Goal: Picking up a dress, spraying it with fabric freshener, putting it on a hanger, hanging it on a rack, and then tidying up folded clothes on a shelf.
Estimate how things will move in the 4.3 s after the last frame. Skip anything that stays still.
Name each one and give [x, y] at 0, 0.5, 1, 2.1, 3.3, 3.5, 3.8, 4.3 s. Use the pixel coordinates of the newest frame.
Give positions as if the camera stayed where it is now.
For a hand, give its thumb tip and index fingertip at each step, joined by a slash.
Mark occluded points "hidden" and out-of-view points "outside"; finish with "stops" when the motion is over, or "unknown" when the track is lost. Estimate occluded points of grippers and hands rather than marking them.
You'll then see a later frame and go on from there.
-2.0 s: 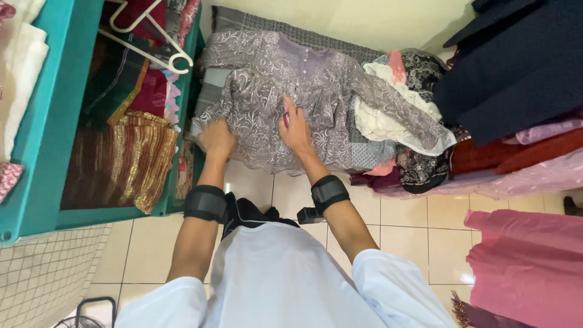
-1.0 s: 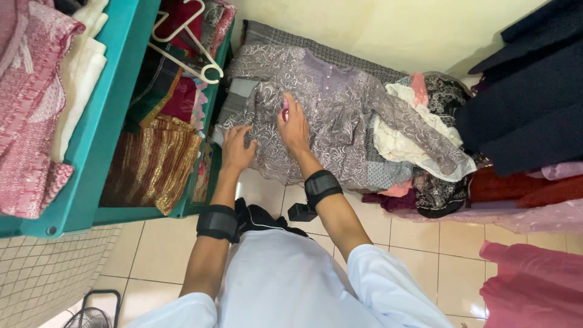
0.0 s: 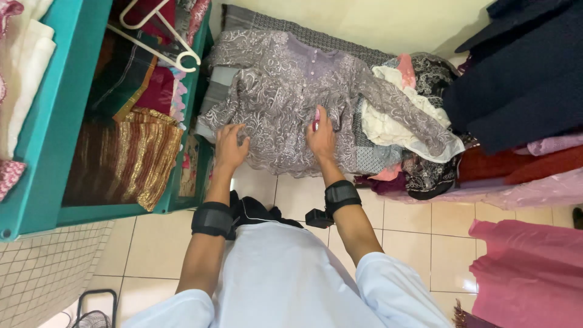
pink spray bottle: [316, 120] [326, 146] [334, 169] [284, 170] [338, 156] [359, 148] [378, 109] [385, 63]
left hand: [247, 139]/[243, 125] [250, 141]/[246, 127] [254, 153]/[250, 138] [241, 195]/[236, 182] [238, 173]/[233, 159] [257, 152]/[252, 137] [284, 112]/[283, 97] [299, 65]/[296, 51]
right hand: [312, 125]/[320, 105] [322, 149]/[329, 130] [335, 172]/[343, 156] [277, 190]/[280, 171] [330, 168]/[343, 152] [358, 145]/[382, 133] [377, 103]/[408, 88] [391, 50]/[400, 44]

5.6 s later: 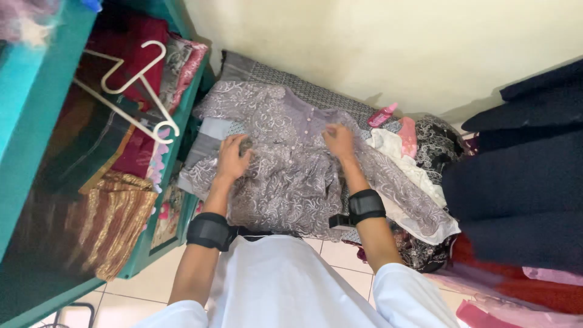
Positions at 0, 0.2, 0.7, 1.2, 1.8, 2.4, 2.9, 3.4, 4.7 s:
white plastic hanger: [126, 96] [126, 96] [128, 108] [156, 104] [308, 132] [356, 165] [350, 170] [339, 169] [328, 153]
left hand: [251, 151]/[246, 136] [235, 157]/[229, 141] [176, 184]/[163, 170] [171, 183]/[158, 168] [255, 163]/[245, 147] [300, 177]/[275, 163] [287, 184]/[273, 171] [273, 183]/[261, 170] [258, 165]/[246, 152]
right hand: [324, 133]/[328, 128] [279, 122]/[283, 115] [160, 147]/[160, 147] [221, 132]/[214, 130] [389, 159]/[375, 158] [433, 184]/[416, 182] [430, 181]/[413, 180] [423, 178]/[406, 178] [415, 170]/[397, 165]

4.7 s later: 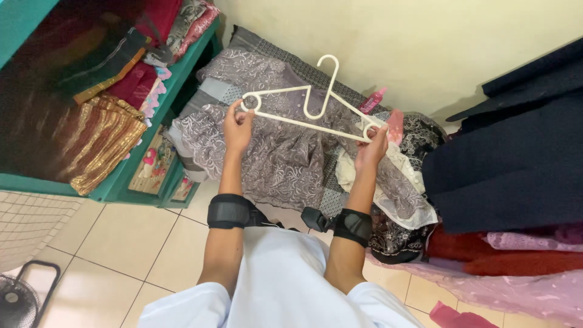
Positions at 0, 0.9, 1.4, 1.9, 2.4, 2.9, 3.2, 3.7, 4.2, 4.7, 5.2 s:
gray-lilac lace dress: [278, 135] [278, 135] [278, 135] [281, 132] [276, 128] [279, 126] [282, 126] [278, 123] [277, 121] [274, 122] [283, 127]
white plastic hanger: [314, 109] [312, 78] [340, 74] [344, 62] [340, 45] [338, 46] [339, 47] [285, 46] [275, 52] [276, 45] [281, 58]
left hand: [252, 111]/[242, 100] [259, 66]/[254, 57] [275, 44]/[273, 33] [269, 38]/[271, 37] [262, 39]/[263, 36] [263, 38]/[263, 36] [262, 38]/[263, 36] [264, 32]/[264, 31] [269, 37]/[269, 39] [270, 39]/[271, 37] [266, 35]/[266, 32]
right hand: [388, 127]/[374, 125] [343, 92]/[346, 91] [363, 91]/[367, 91] [371, 76]/[375, 72] [374, 52]/[374, 46] [374, 51]/[374, 44] [376, 52]/[375, 44] [317, 53]/[317, 46] [296, 60]/[299, 57] [286, 50]/[293, 45] [246, 72]/[258, 27]

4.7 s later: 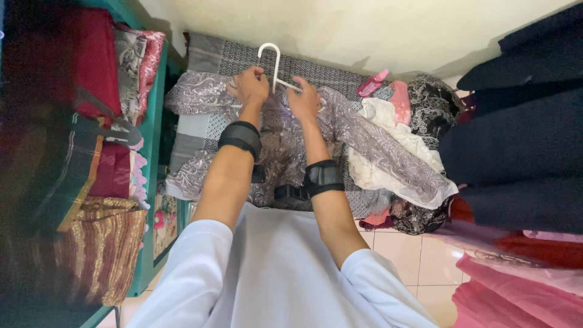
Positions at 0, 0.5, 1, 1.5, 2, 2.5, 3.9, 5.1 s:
gray-lilac lace dress: [281, 141] [290, 142] [284, 136] [287, 133] [286, 132] [284, 139] [280, 155] [274, 175]
white plastic hanger: [273, 84] [280, 89] [276, 85] [272, 75] [270, 75] [267, 80] [275, 105] [256, 131]
left hand: [264, 76]/[264, 72] [255, 64]/[254, 59] [249, 59]/[249, 53] [245, 55]/[246, 49] [247, 58]/[248, 52] [245, 61]/[246, 55] [261, 105]/[258, 97] [235, 132]/[235, 120]
right hand: [288, 90]/[295, 78] [258, 170]/[261, 112] [273, 145]/[288, 82] [300, 78]/[312, 58] [306, 88]/[317, 66] [307, 90]/[317, 69] [327, 113]/[329, 105] [323, 146]/[322, 138]

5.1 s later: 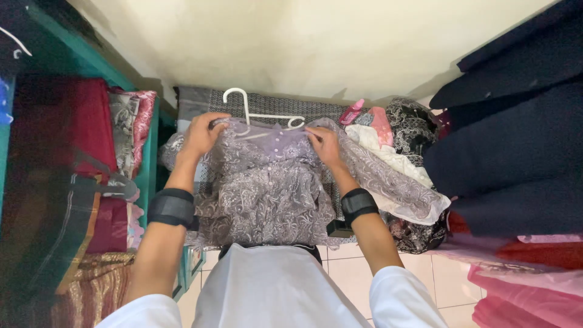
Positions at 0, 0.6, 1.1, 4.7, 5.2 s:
gray-lilac lace dress: [271, 175] [277, 184] [279, 176] [277, 129] [274, 133]
white plastic hanger: [247, 126] [268, 138] [268, 132] [304, 60] [313, 68]
left hand: [228, 126]/[228, 116] [250, 136]/[253, 127] [254, 131]/[258, 121] unknown
right hand: [307, 136]/[306, 129] [315, 133]/[314, 132] [315, 135]/[308, 121] [340, 15]/[339, 20] [350, 26]/[341, 28]

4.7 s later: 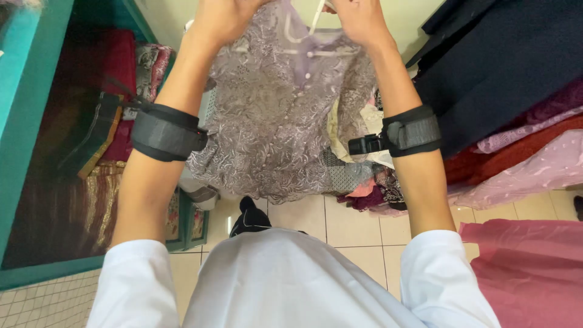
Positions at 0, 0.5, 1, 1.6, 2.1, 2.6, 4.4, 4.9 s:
gray-lilac lace dress: [278, 100] [275, 102] [272, 104] [275, 109] [280, 104] [277, 105] [347, 91] [429, 65]
white plastic hanger: [301, 35] [308, 40] [280, 35] [277, 46] [291, 20] [294, 24] outside outside
right hand: outside outside/[331, 4] [359, 51]/[359, 37] [363, 39]/[364, 37] [366, 36]/[366, 33] [377, 33]/[382, 26] outside outside

